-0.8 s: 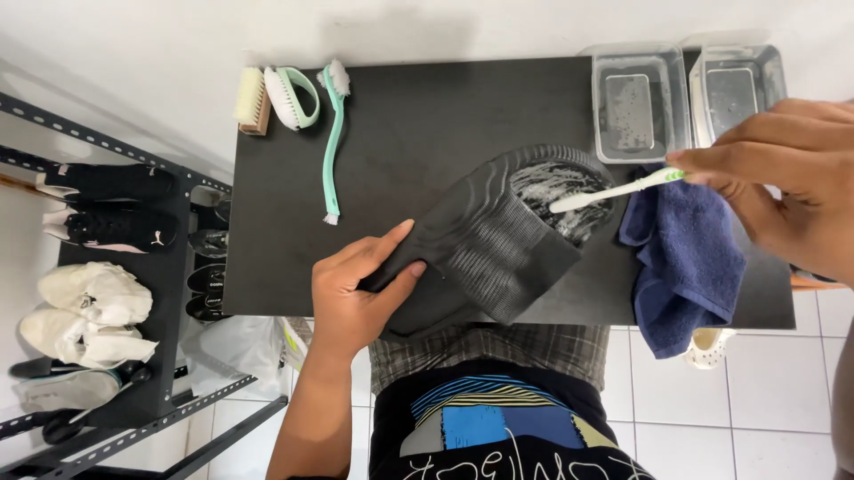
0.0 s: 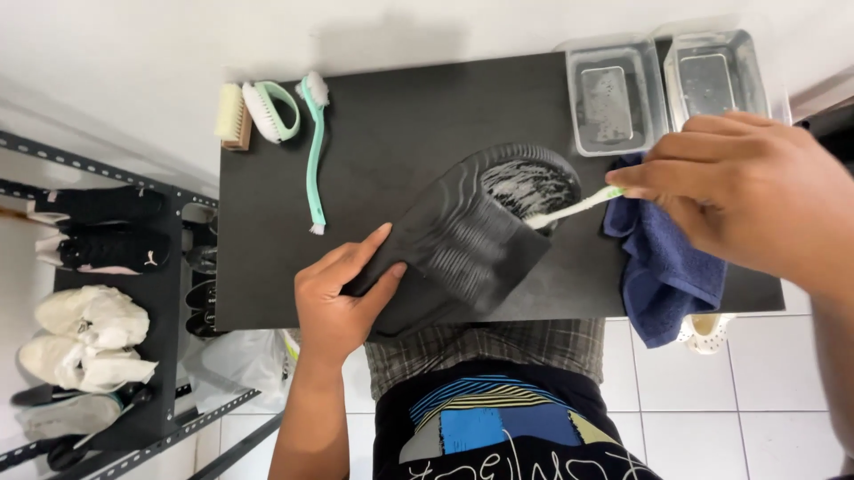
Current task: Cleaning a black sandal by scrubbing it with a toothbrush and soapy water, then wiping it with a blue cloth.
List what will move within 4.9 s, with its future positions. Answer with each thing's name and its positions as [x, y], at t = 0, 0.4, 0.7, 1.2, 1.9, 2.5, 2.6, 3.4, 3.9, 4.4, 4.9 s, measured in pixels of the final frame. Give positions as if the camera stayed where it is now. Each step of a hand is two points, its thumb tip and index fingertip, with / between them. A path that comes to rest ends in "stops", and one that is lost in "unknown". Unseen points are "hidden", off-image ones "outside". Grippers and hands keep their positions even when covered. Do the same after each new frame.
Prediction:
black slide sandal: [460, 240] [456, 234] [453, 220] [452, 216] [450, 219] [452, 220] [452, 221] [468, 245] [484, 247] [481, 244] [481, 240]
white and green toothbrush: [598, 199] [610, 186] [579, 195] [588, 194] [598, 197] [606, 193] [607, 209] [615, 195] [562, 209] [578, 191] [584, 185]
left hand: [400, 267]/[386, 231] [393, 259]/[381, 224] [389, 252]/[375, 212] [387, 250]/[370, 209] [382, 254]/[366, 214] [384, 257]/[368, 216] [386, 258]/[367, 217] [399, 276]/[385, 236] [409, 275]/[400, 239] stops
right hand: [662, 175]/[624, 194] [678, 163]/[641, 170] [611, 211]/[605, 198] [628, 214]/[614, 205] [632, 218]/[625, 209] [628, 227]/[630, 207] [626, 234]/[627, 216] [642, 218]/[639, 200] [600, 225]/[590, 211] [613, 211]/[606, 199] [620, 208]/[613, 194]

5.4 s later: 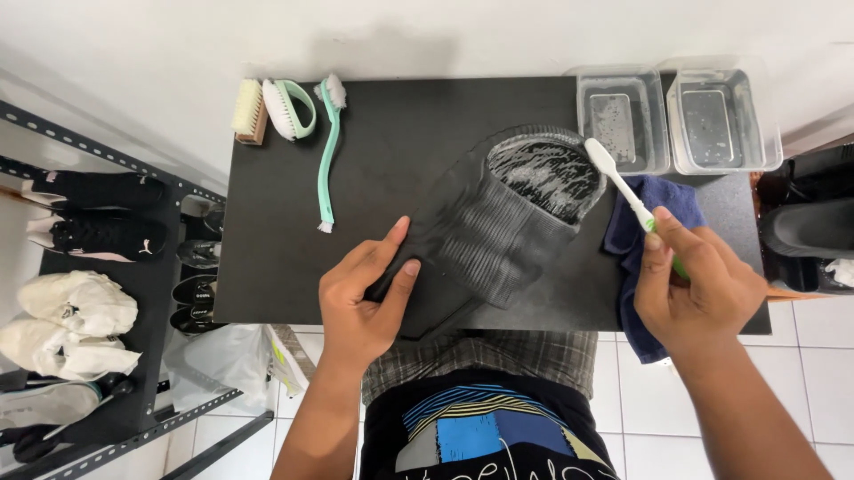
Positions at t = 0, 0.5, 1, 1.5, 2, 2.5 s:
black slide sandal: [487, 233] [476, 216] [476, 220] [470, 214] [445, 215] [451, 230]
white and green toothbrush: [636, 207] [614, 223] [621, 216] [607, 229] [580, 236] [756, 248]
left hand: [411, 262]/[403, 222] [405, 250]/[392, 210] [405, 250]/[394, 210] [403, 244]/[392, 206] [384, 252]/[370, 220] [394, 268]/[376, 231]
right hand: [661, 232]/[661, 217] [640, 254]/[636, 237] [641, 247]/[637, 234] [633, 255]/[631, 244] [594, 261]/[592, 248] [766, 277]/[767, 262]

